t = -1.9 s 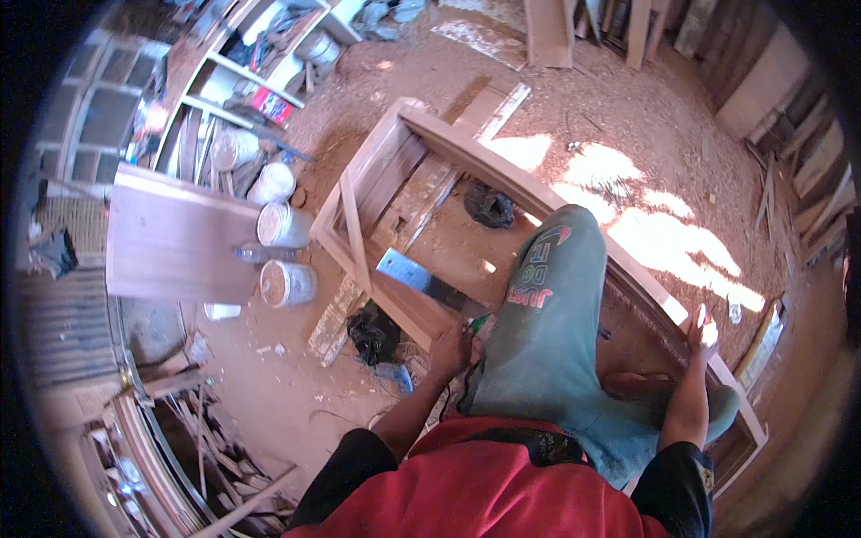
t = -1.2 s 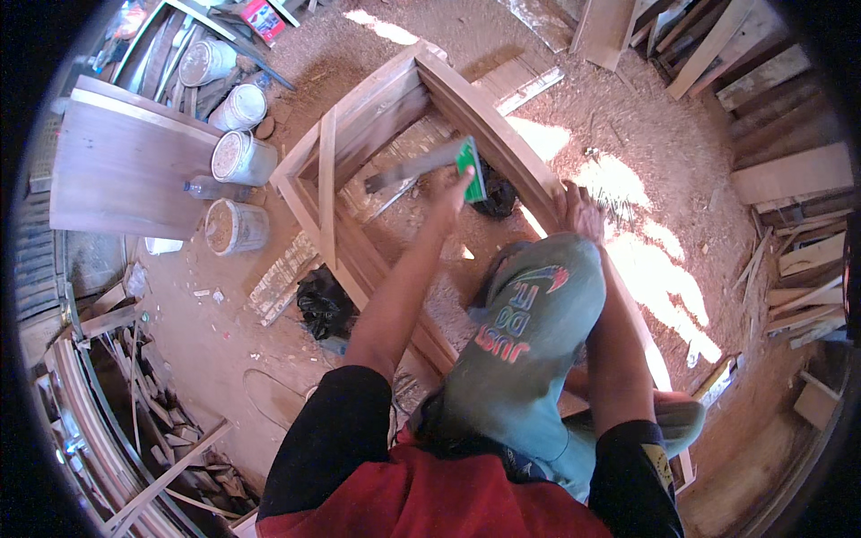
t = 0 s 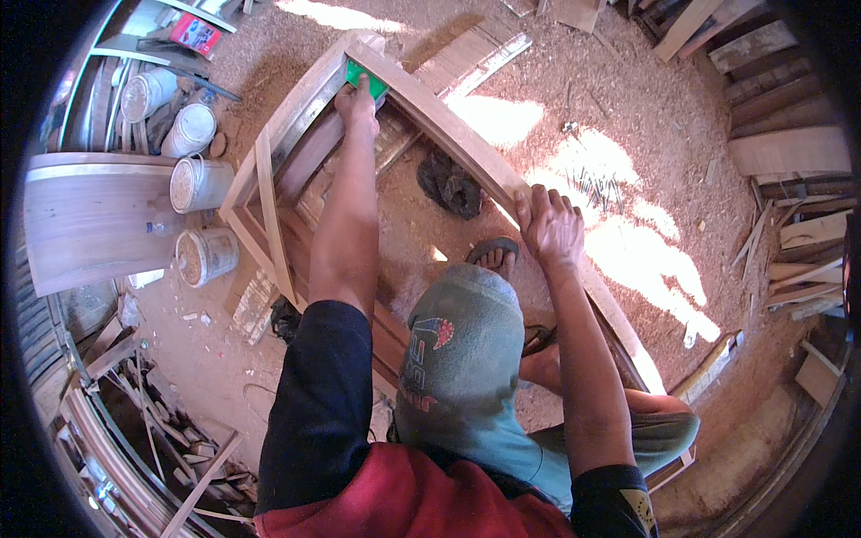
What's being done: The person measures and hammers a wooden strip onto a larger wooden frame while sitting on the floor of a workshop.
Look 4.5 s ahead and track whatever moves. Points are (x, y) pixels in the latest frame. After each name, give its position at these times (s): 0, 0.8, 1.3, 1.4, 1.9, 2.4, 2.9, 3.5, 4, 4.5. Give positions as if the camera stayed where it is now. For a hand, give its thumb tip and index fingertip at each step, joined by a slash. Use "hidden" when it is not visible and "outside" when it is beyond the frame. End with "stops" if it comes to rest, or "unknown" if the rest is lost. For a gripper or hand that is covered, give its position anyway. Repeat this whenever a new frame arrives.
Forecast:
thin wooden strip: (272, 222) (272, 222) (272, 222) (272, 222) (272, 222) (272, 222) (272, 222) (272, 222) (272, 222) (252, 182)
left hand: (366, 75)/(364, 80) (374, 72)/(373, 75) (374, 71)/(375, 76) (377, 69)/(377, 75) (376, 68)/(373, 73) (358, 230)/(353, 222) (234, 218)/(227, 217) (242, 223)/(230, 223) (247, 218)/(235, 219) (268, 219)/(238, 197)
right hand: (522, 195)/(540, 197) (529, 197)/(546, 202) (530, 197)/(547, 205) (532, 197)/(549, 204) (532, 196)/(549, 204) (532, 195)/(550, 204) (530, 166)/(545, 158) (368, 95)/(389, 44) (374, 89)/(395, 40) (377, 87)/(396, 38)

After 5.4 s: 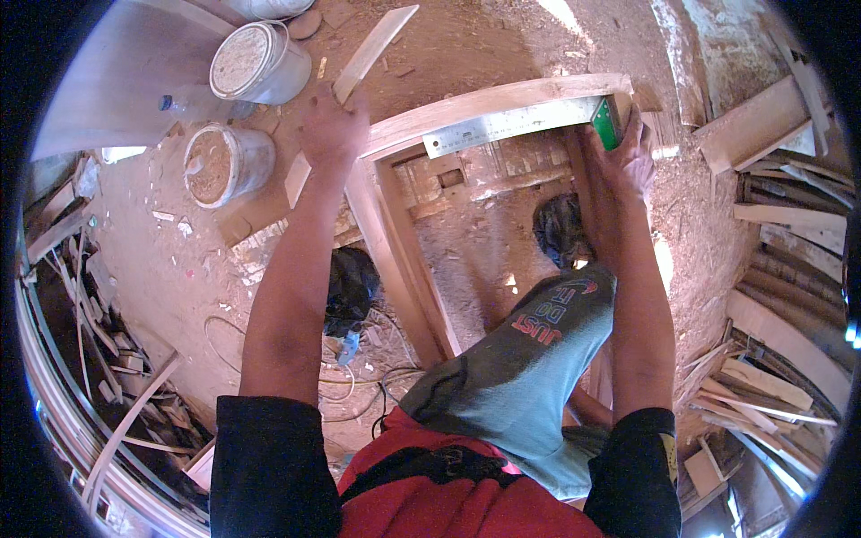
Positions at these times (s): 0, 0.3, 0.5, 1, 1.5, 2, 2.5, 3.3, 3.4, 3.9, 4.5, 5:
try square with green handle: (541, 118) (536, 116) (538, 117) (612, 101) (447, 147) (430, 146) stops
right hand: (587, 129)/(639, 104) (578, 140)/(593, 115) (590, 138)/(595, 115) (571, 161)/(583, 138) (401, 193)/(406, 181) (393, 196)/(396, 185) (388, 195)/(388, 181) (387, 196)/(391, 178) (386, 195)/(392, 177) (390, 197)/(391, 178) (390, 195)/(390, 179) (381, 194)/(392, 180)

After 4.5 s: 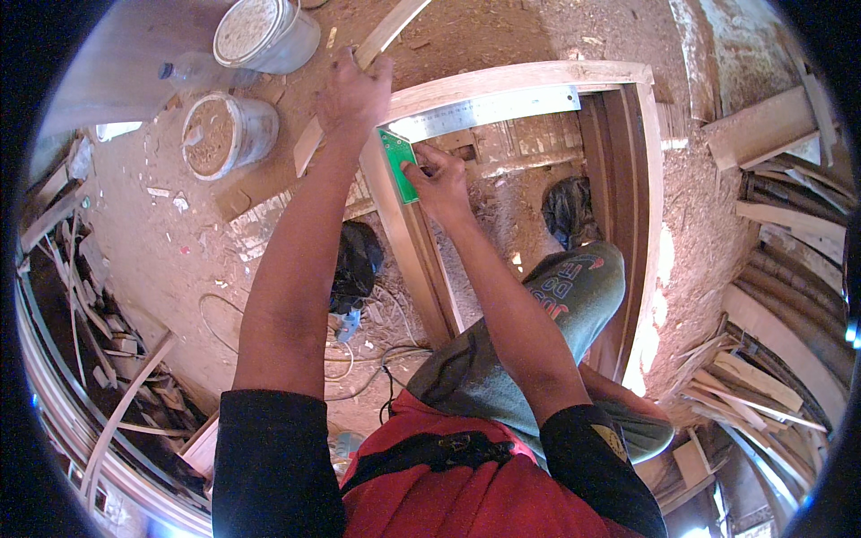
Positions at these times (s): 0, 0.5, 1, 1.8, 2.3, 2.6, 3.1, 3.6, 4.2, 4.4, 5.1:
try square with green handle: (449, 118) (446, 118) (453, 121) (453, 117) (450, 117) (450, 116) (449, 117) (470, 129) (457, 125) stops
right hand: (408, 165)/(408, 149) (399, 164)/(409, 151) (504, 141)/(497, 137) (410, 175)/(413, 148) (411, 175)/(414, 150) (413, 176)/(414, 150) (411, 176)/(411, 152) (426, 179)/(429, 162) (416, 175)/(419, 159) stops

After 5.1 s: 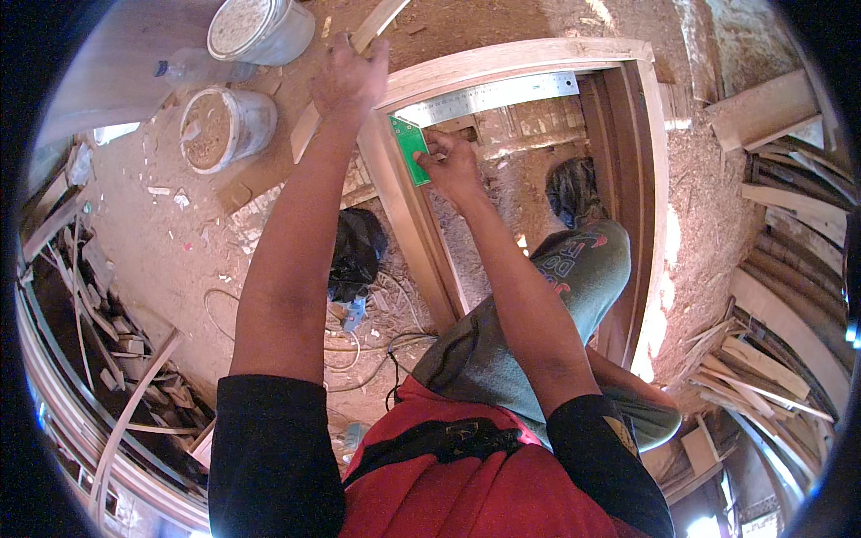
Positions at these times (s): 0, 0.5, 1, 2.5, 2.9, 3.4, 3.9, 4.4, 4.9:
try square with green handle: (455, 105) (455, 105) (454, 105) (686, 176) (550, 175) (599, 111) (585, 95) (547, 91) (542, 85)
thin wooden strip: (347, 56) (349, 57) (348, 57) (349, 46) (355, 44) stops
right hand: (416, 158)/(420, 137) (415, 157)/(420, 134) (414, 156)/(419, 134) (649, 169)/(667, 153) (620, 166)/(634, 154) (637, 130)/(636, 124) (656, 119)/(651, 116) (612, 115)/(602, 116) (610, 108)/(603, 109)

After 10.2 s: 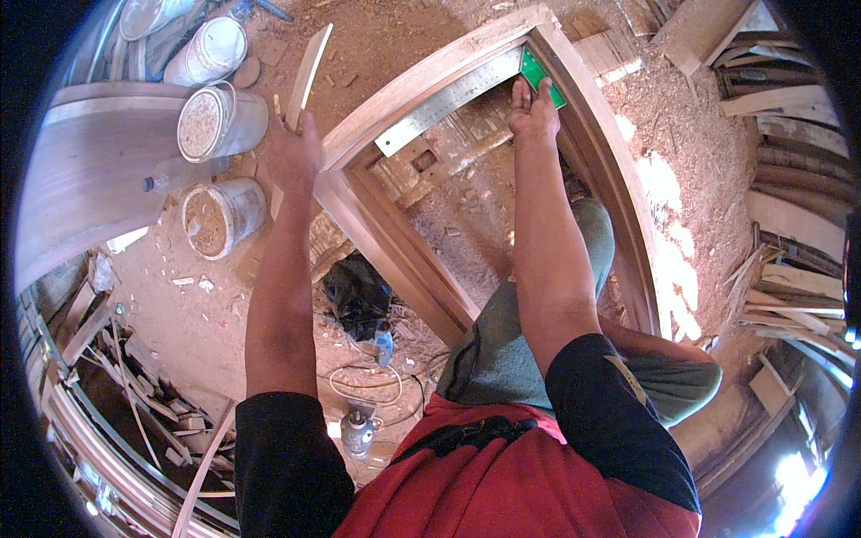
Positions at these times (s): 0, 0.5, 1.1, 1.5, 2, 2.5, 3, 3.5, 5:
try square with green handle: (474, 85) (473, 84) (476, 84) (474, 84) (476, 84) (472, 84) (491, 97) (453, 141) (665, 376)
thin wooden strip: (292, 120) (292, 119) (293, 120) (291, 121) (293, 120) (292, 124) (291, 122) (293, 124) (376, 105)
left hand: (307, 113)/(284, 119) (308, 114)/(284, 120) (308, 113)/(285, 120) (308, 114)/(284, 120) (308, 113)/(285, 120) (308, 115)/(284, 120) (308, 115)/(282, 120) (310, 114)/(281, 120) (372, 127)/(343, 107)
right hand: (546, 79)/(544, 83) (546, 79)/(542, 84) (547, 79)/(542, 82) (550, 80)/(540, 80) (548, 78)/(541, 83) (549, 79)/(539, 82) (538, 73)/(540, 76) (480, 141)/(479, 151) (644, 443)/(639, 401)

